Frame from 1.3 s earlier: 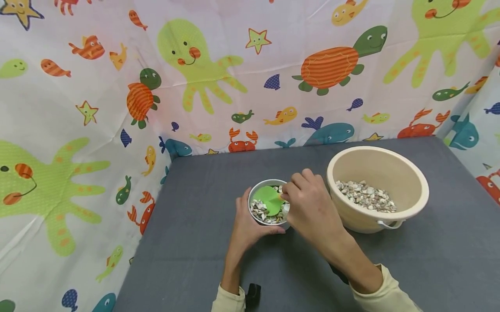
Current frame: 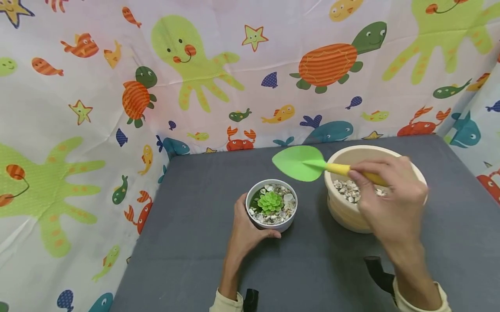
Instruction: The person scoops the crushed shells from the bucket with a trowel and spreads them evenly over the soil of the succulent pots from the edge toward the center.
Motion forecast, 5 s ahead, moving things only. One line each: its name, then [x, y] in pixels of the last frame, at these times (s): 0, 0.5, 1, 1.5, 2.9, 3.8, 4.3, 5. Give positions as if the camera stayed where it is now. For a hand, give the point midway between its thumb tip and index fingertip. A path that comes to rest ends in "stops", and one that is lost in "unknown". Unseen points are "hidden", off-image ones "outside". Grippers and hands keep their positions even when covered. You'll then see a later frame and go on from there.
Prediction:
green trowel with yellow handle: [324, 166] [408, 169] [388, 180] [378, 185] [400, 181] [396, 180] [378, 180] [353, 179]
scoop of crushed shells: hidden hidden hidden hidden [360, 175] [353, 174] [336, 176] [315, 178]
left hand: [264, 211] [296, 181] [343, 188] [349, 193] [347, 194] [332, 187] [317, 183] [299, 183]
right hand: [353, 165] [425, 167] [397, 179] [387, 182] [428, 179] [426, 179] [407, 177] [380, 174]

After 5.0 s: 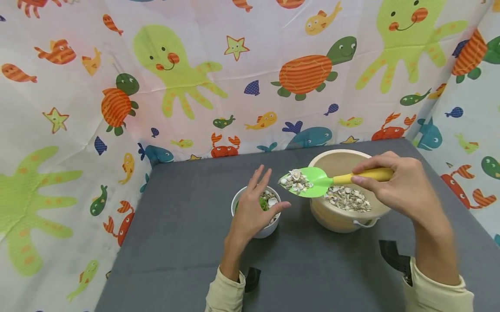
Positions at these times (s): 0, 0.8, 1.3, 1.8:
green trowel with yellow handle: [331, 180] [310, 187] [294, 194] [272, 198]
scoop of crushed shells: [296, 181] [276, 190] [264, 199] [247, 207]
left hand: [281, 186] [261, 197] [246, 204] [249, 210]
right hand: [355, 175] [328, 181] [311, 186] [284, 192]

